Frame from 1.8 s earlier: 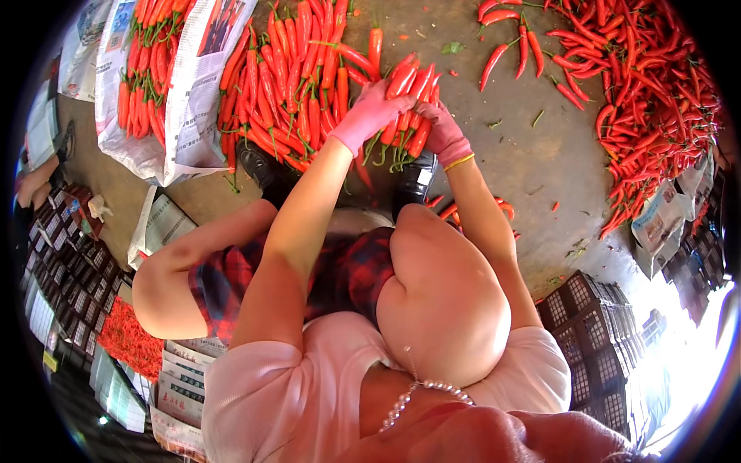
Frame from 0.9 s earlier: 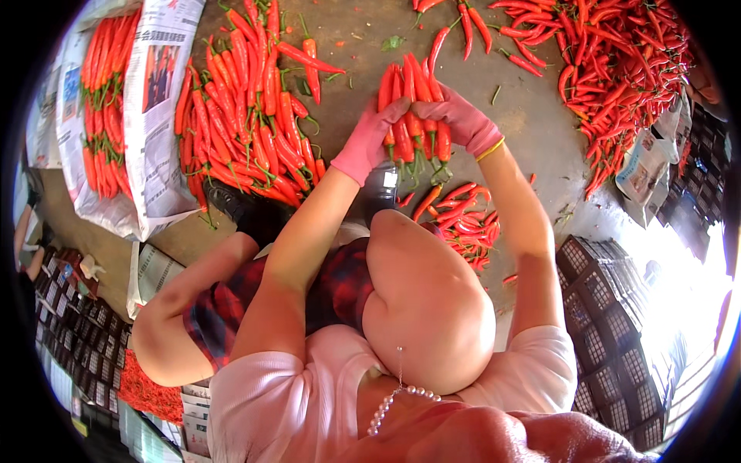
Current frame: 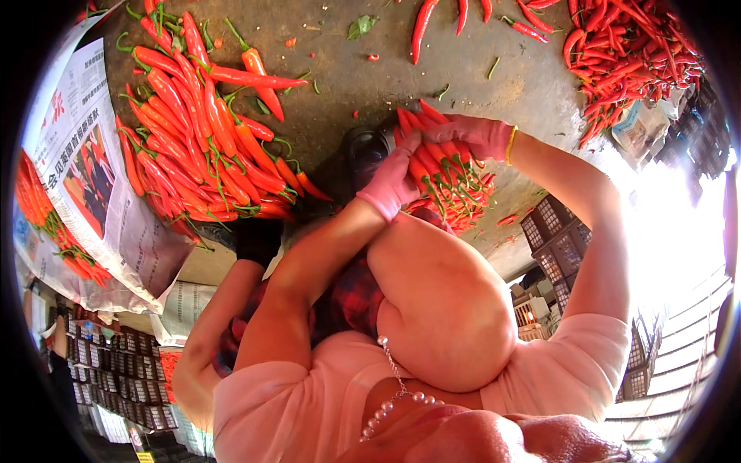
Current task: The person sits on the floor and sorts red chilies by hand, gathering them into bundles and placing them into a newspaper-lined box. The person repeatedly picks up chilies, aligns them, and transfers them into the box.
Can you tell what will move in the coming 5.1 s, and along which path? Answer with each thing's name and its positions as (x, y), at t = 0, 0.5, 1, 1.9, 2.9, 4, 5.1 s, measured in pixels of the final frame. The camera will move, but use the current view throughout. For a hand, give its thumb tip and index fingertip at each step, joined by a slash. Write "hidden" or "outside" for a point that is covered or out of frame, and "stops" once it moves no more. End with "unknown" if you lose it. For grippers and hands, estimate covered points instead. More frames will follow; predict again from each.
bundle of red chilies: (437, 150) (434, 170) (249, 396) (123, 342) (119, 371) stops
left hand: (413, 130)/(437, 129) (416, 142)/(433, 142) (296, 257)/(280, 113) (125, 269)/(115, 254) (143, 327)/(144, 325) (154, 300)/(135, 299) (126, 298)/(115, 298)
right hand: (427, 133)/(415, 138) (420, 155)/(407, 162) (317, 252)/(182, 86) (113, 283)/(114, 285) (101, 273)/(82, 282) (126, 279)/(113, 276) (84, 241)/(79, 255)

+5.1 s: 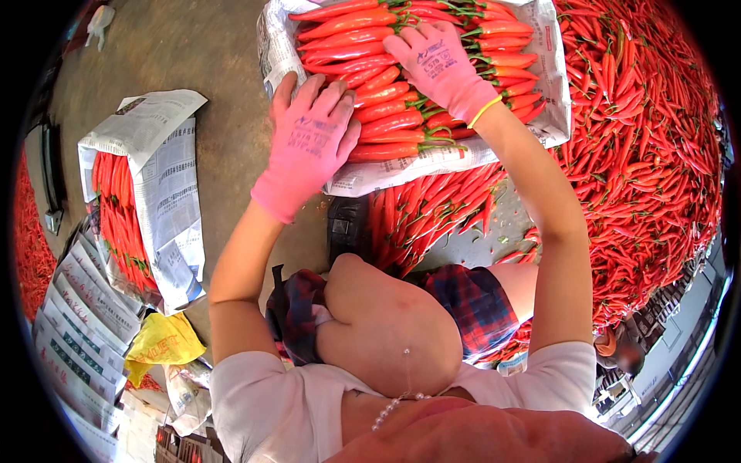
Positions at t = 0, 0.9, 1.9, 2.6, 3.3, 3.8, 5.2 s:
slender red chili: hidden (362, 64) (384, 60) (362, 67) (362, 67) (362, 67) hidden
left hand: (351, 122)/(350, 99) (395, 178)/(398, 143) (343, 82)/(342, 71) (304, 87)/(303, 75) (381, 196)/(386, 164) (413, 165)/(411, 117) (409, 200)/(414, 167)
right hand: (407, 65)/(396, 46) (421, 78)/(422, 73) (433, 53)/(439, 51) (438, 56)/(434, 37) (399, 88)/(403, 81) (425, 72)/(431, 55) (485, 49)/(474, 31)

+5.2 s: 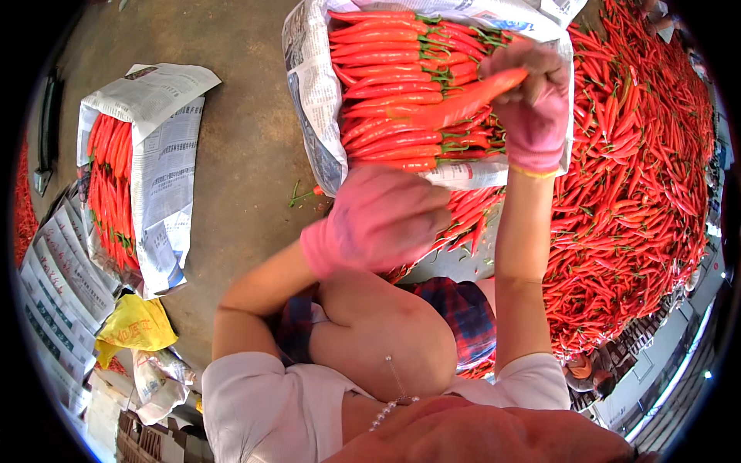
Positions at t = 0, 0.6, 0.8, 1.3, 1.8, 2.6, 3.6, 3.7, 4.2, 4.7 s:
curved orange-red chili: (463, 102) (292, 185) (282, 183) (265, 198) (261, 200) (265, 192) (263, 194) (262, 190) (394, 197) (527, 270)
left hand: (424, 211)/(439, 179) (325, 184)/(335, 161) (313, 183)/(325, 158) (296, 192)/(309, 170) (293, 194)/(301, 167) (292, 184)/(303, 161) (291, 188)/(299, 163) (291, 184)/(298, 160) (412, 214)/(412, 160) (405, 245)/(410, 233)
right hand: (522, 84)/(517, 67) (395, 33)/(390, 21) (406, 33)/(404, 15) (486, 73)/(489, 51) (424, 168)/(423, 147) (413, 69)/(404, 61) (449, 82)/(448, 71) (461, 90)/(467, 83) (408, 226)/(401, 207) (491, 266)/(496, 259)

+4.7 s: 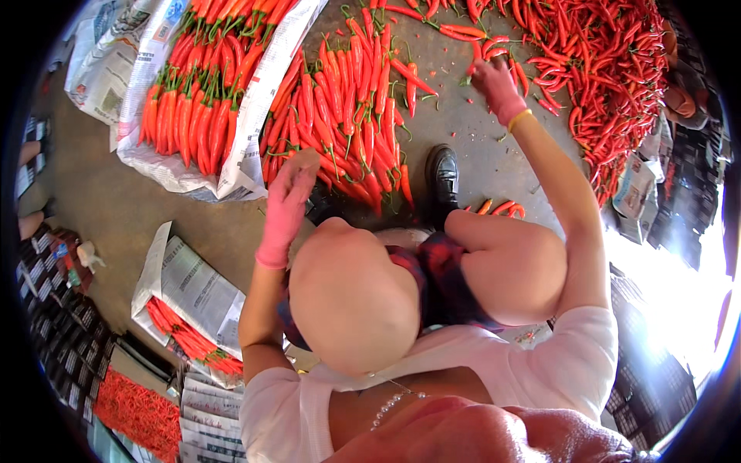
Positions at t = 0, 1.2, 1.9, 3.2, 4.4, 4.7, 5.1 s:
bundle of red chilies: hidden hidden hidden (347, 16) (387, 74) (387, 46) (426, 60)
left hand: (308, 169)/(313, 155) (370, 30)/(367, 18) (361, 24)/(358, 16) (365, 29)/(361, 23) (386, 85)/(374, 74) (398, 59)/(385, 49) (427, 54)/(417, 54)
right hand: (458, 83)/(455, 73) (443, 24)/(436, 16) (453, 27)/(453, 21) (404, 84)/(390, 71) (433, 107)/(428, 98) (441, 112)/(442, 105) (437, 64)/(435, 60)

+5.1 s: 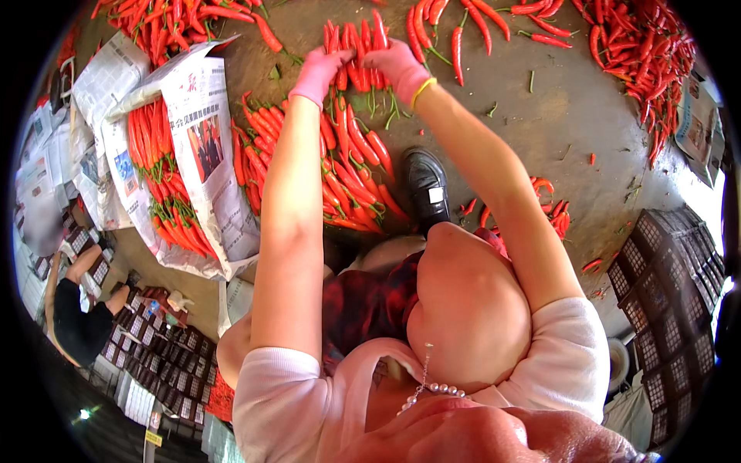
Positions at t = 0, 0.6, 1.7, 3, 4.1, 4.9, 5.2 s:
bundle of red chilies: (357, 56) (389, 112) (395, 83) (463, 129) (364, 120) (395, 100) (355, 84)
left hand: (355, 47)/(351, 49) (393, 120)/(387, 114) (394, 86)/(392, 77) (469, 131)/(453, 103) (361, 118)/(350, 104) (391, 107)/(361, 79) (344, 83)/(345, 68)
right hand: (365, 59)/(365, 52) (393, 130)/(390, 107) (392, 96)/(393, 84) (465, 131)/(458, 117) (377, 124)/(366, 119) (401, 111)/(387, 102) (359, 81)/(358, 74)

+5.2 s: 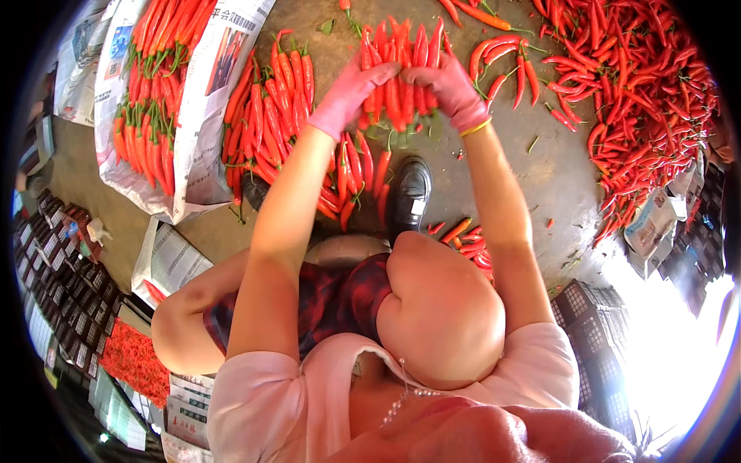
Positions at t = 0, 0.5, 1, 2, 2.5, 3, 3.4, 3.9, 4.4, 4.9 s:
bundle of red chilies: (401, 75) (399, 145) (458, 152) (477, 174) (478, 213) (479, 221) (478, 229) (367, 58) (140, 123) (168, 97)
left hand: (394, 69)/(396, 57) (403, 168)/(397, 140) (447, 145)/(451, 132) (470, 151)/(491, 153) (471, 187)/(493, 196) (469, 192)/(490, 205) (470, 196)/(485, 204) (372, 57)/(381, 27) (115, 85)/(139, 65) (156, 87)/(126, 67)
right hand: (407, 75)/(407, 69) (402, 139)/(387, 114) (454, 148)/(437, 124) (478, 160)/(467, 150) (482, 195)/(474, 199) (475, 196)/(467, 204) (478, 207)/(472, 215) (397, 75)/(362, 42) (148, 95)/(145, 80) (187, 119)/(180, 105)

